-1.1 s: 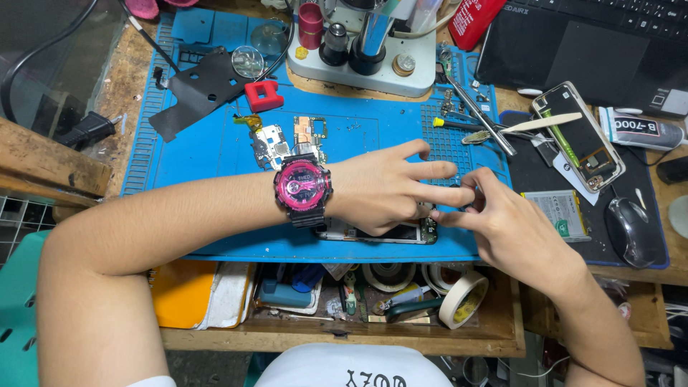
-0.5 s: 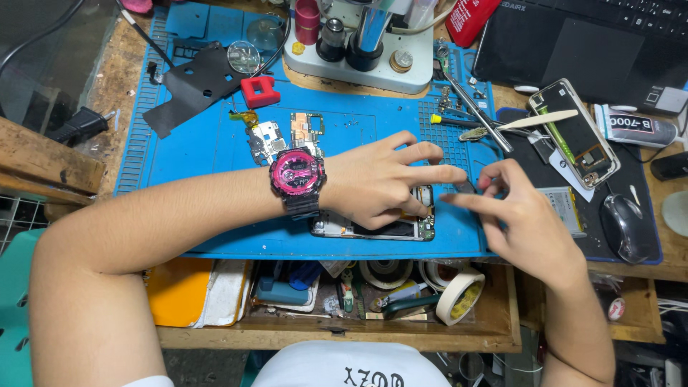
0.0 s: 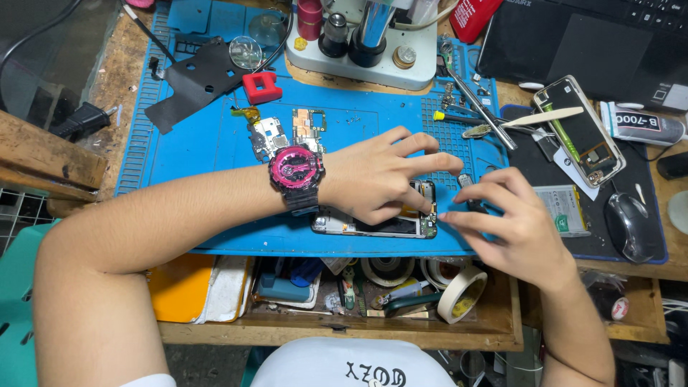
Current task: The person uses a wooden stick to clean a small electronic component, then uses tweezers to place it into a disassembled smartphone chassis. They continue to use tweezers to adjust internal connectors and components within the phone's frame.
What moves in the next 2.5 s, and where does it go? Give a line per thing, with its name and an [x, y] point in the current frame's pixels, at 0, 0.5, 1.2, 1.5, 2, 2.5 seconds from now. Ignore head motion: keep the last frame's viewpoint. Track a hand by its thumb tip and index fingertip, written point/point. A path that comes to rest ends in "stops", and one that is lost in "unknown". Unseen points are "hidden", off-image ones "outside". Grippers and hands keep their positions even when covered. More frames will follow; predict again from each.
right hand: [457, 229]/[446, 216] [440, 225]/[442, 214] [447, 224]/[449, 213] [449, 229]/[446, 220] [440, 227]/[442, 216] [444, 216]/[443, 204]

